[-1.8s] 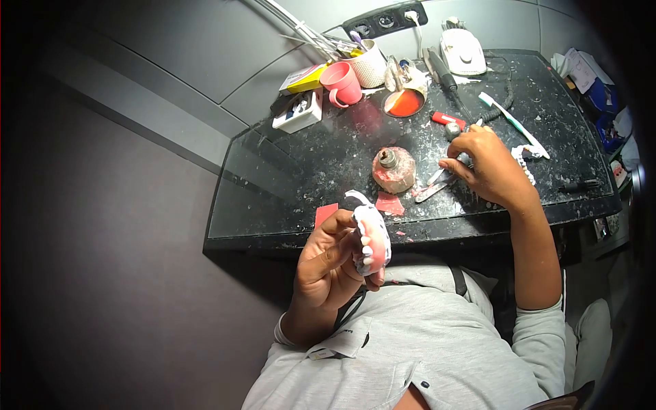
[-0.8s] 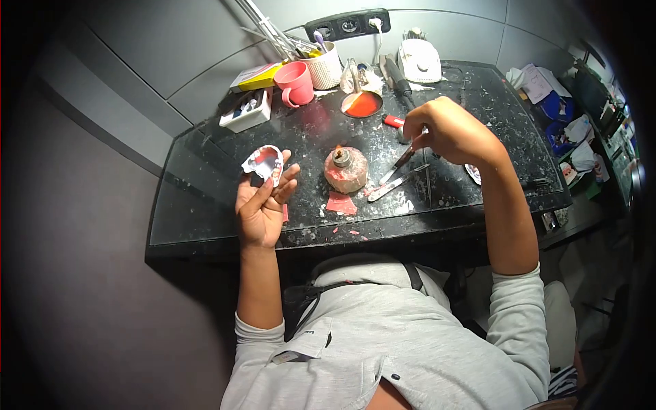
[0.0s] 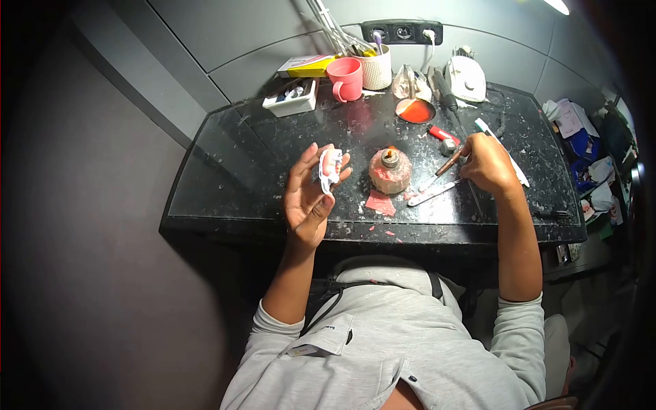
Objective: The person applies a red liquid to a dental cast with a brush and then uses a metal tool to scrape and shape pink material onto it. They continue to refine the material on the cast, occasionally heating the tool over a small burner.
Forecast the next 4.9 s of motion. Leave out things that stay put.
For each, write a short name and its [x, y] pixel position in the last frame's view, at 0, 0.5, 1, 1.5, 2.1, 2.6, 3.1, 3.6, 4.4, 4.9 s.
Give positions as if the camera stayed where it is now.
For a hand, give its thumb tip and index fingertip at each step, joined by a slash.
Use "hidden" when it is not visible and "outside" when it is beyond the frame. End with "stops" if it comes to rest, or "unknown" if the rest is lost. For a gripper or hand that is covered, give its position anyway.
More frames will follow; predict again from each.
white dental cast with pink wax: [329, 169] [334, 198] [339, 187] [334, 180] [346, 187] stops
thin metal wax carving tool: hidden hidden [484, 139] [475, 128] [434, 127] [434, 129] [436, 129] [470, 108] [444, 125] [440, 127]
left hand: [331, 191]/[315, 143] [334, 232]/[320, 162] [316, 198]/[336, 159] [300, 161]/[339, 156] [321, 167]/[352, 167] stops
right hand: [468, 167]/[470, 152] [473, 164]/[477, 154] [489, 145]/[492, 139] [488, 111]/[484, 106] [451, 119]/[448, 113] [451, 120]/[447, 114] [452, 121]/[450, 115] [484, 99]/[483, 96] [453, 112]/[451, 109] [446, 122]/[445, 118]

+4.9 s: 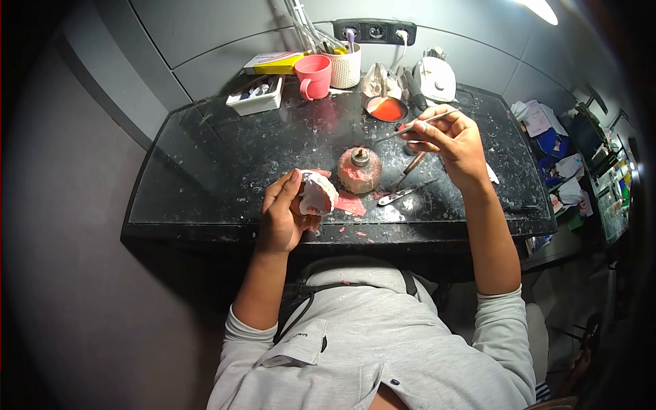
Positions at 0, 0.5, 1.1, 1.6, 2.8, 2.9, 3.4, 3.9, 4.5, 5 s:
white dental cast with pink wax: [317, 193] [321, 204] [321, 206] [322, 205] [323, 205] [323, 205] [323, 207] stops
thin metal wax carving tool: [414, 126] [405, 142] [386, 171] [387, 170] [390, 170] [390, 170] [391, 170] [390, 172] [409, 133] [409, 131]
left hand: [292, 166]/[323, 171] [300, 174]/[328, 190] [301, 176]/[330, 193] [301, 178]/[328, 192] [303, 178]/[327, 192] [304, 178]/[328, 193] [305, 178]/[329, 194] [303, 178]/[327, 194] [296, 182]/[324, 196] [295, 184]/[324, 199]
right hand: [420, 121]/[420, 116] [416, 135]/[413, 125] [395, 167]/[393, 155] [394, 168]/[392, 156] [394, 168]/[401, 162] [394, 168]/[399, 160] [396, 168]/[397, 156] [395, 170]/[403, 165] [418, 128]/[418, 120] [420, 126]/[419, 118]

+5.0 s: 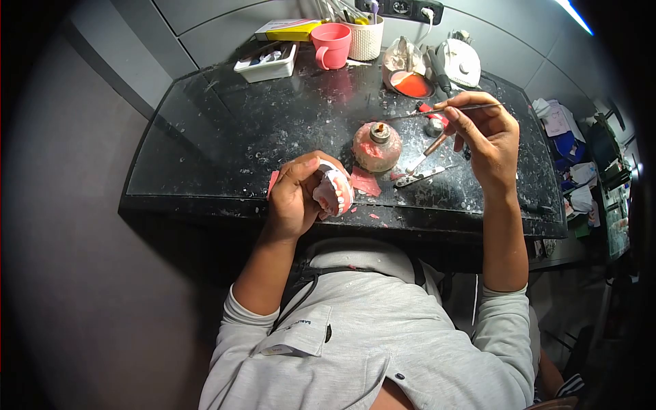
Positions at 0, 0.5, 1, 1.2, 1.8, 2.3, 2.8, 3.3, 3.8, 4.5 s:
white dental cast with pink wax: [334, 189] [335, 187] [338, 190] [338, 190] [339, 190] [338, 191] [335, 189] [321, 167] [348, 108] [380, 116]
thin metal wax carving tool: [439, 111] [437, 114] [416, 152] [414, 154] [416, 153] [414, 153] [459, 106] [499, 104] [523, 113] [529, 117]
left hand: [307, 157]/[338, 175] [310, 156]/[341, 172] [320, 154]/[346, 175] [322, 155]/[347, 176] [321, 155]/[346, 177] [322, 156]/[346, 176] [313, 154]/[343, 175] [296, 132]/[327, 150] [346, 76]/[354, 93] [382, 93]/[383, 102]
right hand: [451, 107]/[450, 98] [449, 110]/[449, 101] [422, 152]/[426, 140] [420, 155]/[423, 143] [426, 153]/[425, 138] [422, 153]/[422, 138] [461, 102]/[458, 95] [498, 98]/[493, 94] [529, 110]/[528, 110] [534, 114]/[529, 115]

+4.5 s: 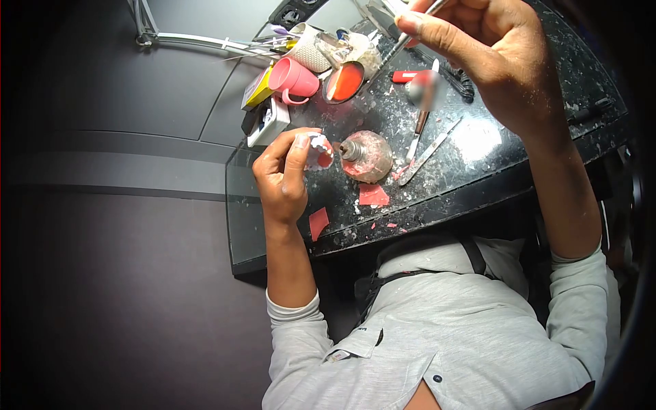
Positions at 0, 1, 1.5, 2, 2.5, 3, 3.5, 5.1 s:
white dental cast with pink wax: [319, 151] [304, 239] [302, 162] [323, 150] [316, 201] [308, 248] [305, 253] [313, 149]
left hand: [301, 135]/[317, 132] [252, 232]/[291, 206] [303, 179]/[290, 144] [330, 173]/[310, 132] [292, 225]/[301, 183] [265, 261]/[295, 222] [263, 259]/[293, 226] [291, 161]/[308, 131]
right hand: [411, 17]/[415, 23] [406, 24]/[409, 23] [404, 21]/[408, 25] [410, 23]/[410, 30] [401, 28]/[407, 32] [401, 31]/[400, 28] [404, 33]/[402, 30] [395, 36]/[396, 41]

